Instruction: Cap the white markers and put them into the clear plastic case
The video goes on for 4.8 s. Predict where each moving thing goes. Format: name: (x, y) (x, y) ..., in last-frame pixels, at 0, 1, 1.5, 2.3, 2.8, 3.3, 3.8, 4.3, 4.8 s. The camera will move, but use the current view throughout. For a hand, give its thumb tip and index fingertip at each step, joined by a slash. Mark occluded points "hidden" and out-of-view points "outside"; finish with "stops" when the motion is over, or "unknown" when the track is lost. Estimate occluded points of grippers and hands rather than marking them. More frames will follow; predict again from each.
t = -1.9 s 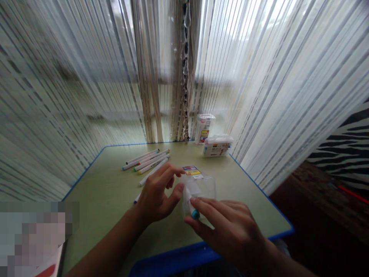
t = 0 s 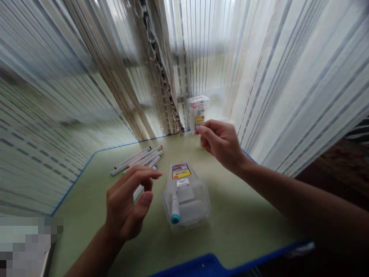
white marker with purple ends: (143, 185) (143, 185) (143, 185) (151, 180) (148, 165) (149, 155) (168, 151) (174, 146) (178, 148)
left hand: (150, 192)/(161, 180) (148, 176)/(156, 176) (145, 167)/(149, 168) (152, 184)/(151, 185) (147, 169)/(148, 169) (147, 160)/(148, 156) (168, 157)/(176, 149) (152, 156)/(160, 153) (159, 160)/(161, 155)
right hand: (201, 130)/(201, 140) (194, 152)/(199, 161) (195, 151)/(199, 160) (197, 152)/(202, 160) (197, 152)/(203, 160) (199, 147)/(204, 157) (174, 141)/(172, 137) (188, 145)/(188, 141) (187, 148)/(188, 145)

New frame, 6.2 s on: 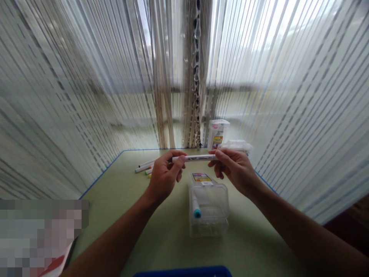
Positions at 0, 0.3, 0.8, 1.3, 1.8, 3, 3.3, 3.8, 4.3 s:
right hand: (216, 152)/(209, 155) (216, 153)/(209, 155) (216, 153)/(208, 156) (213, 156)/(209, 154) (213, 157)/(209, 155) (214, 156)/(210, 155) (213, 157)/(209, 156) (211, 159)/(209, 156) (211, 160)/(209, 157)

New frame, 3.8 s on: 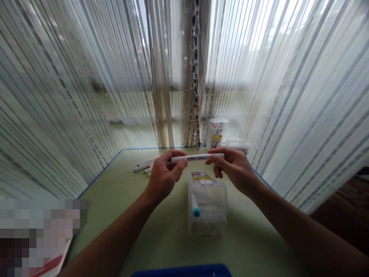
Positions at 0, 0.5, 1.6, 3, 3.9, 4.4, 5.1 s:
left hand: (189, 160)/(186, 159) (186, 156)/(186, 158) (177, 152)/(183, 152) (190, 158)/(187, 156) (183, 153)/(184, 153) (177, 151)/(183, 151) (176, 151)/(182, 151)
right hand: (210, 157)/(208, 154) (210, 158)/(208, 156) (219, 147)/(211, 150) (209, 157)/(209, 156) (216, 150)/(209, 152) (219, 148)/(210, 149) (220, 147)/(211, 149)

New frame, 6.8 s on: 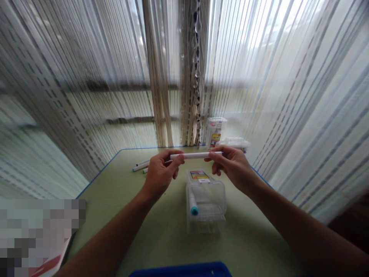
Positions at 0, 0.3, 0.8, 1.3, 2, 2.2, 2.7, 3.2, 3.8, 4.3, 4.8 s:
left hand: (186, 156)/(184, 155) (184, 155)/(183, 154) (179, 152)/(182, 151) (175, 150)/(182, 150) (172, 149)/(181, 150) (172, 150)/(181, 150) (177, 152)/(181, 151) (185, 156)/(182, 153) (185, 155)/(183, 155) (179, 150)/(182, 153) (175, 149)/(182, 152)
right hand: (209, 153)/(210, 155) (210, 153)/(210, 155) (213, 149)/(209, 151) (216, 148)/(209, 149) (219, 147)/(209, 147) (219, 147)/(209, 147) (217, 145)/(209, 149) (209, 154)/(208, 153) (208, 154)/(207, 154) (215, 148)/(209, 151) (218, 147)/(210, 150)

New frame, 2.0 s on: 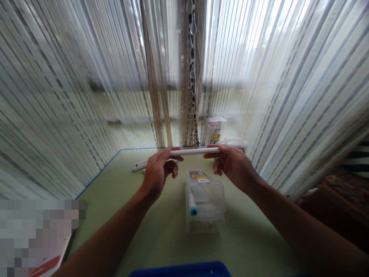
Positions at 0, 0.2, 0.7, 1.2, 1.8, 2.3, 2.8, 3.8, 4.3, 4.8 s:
left hand: (171, 150)/(180, 150) (171, 150)/(180, 150) (176, 152)/(180, 151) (184, 156)/(181, 154) (184, 155)/(182, 155) (179, 150)/(181, 153) (174, 149)/(181, 152) (185, 156)/(181, 157) (186, 157)/(183, 156) (181, 153)/(182, 153)
right hand: (218, 147)/(208, 147) (218, 147)/(208, 148) (216, 145)/(208, 149) (208, 154)/(207, 153) (207, 154)/(207, 154) (213, 148)/(208, 151) (217, 147)/(209, 150) (208, 153)/(208, 154) (208, 154)/(208, 156) (211, 149)/(208, 153)

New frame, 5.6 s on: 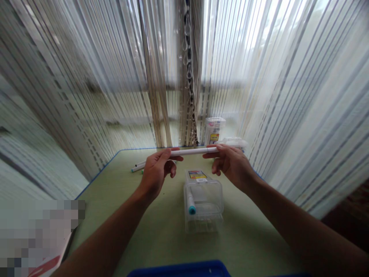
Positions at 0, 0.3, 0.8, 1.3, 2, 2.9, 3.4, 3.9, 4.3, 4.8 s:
left hand: (174, 149)/(180, 150) (172, 149)/(179, 150) (176, 151)/(180, 151) (184, 156)/(181, 154) (185, 158)/(184, 158) (176, 150)/(180, 151) (174, 148)/(179, 151) (177, 149)/(180, 152) (181, 154)/(181, 154) (186, 158)/(182, 158)
right hand: (216, 146)/(208, 148) (217, 145)/(208, 148) (215, 144)/(210, 151) (208, 152)/(208, 154) (207, 153)/(209, 155) (214, 145)/(206, 149) (216, 145)/(208, 149) (215, 144)/(208, 149) (211, 149)/(208, 152) (206, 156)/(207, 154)

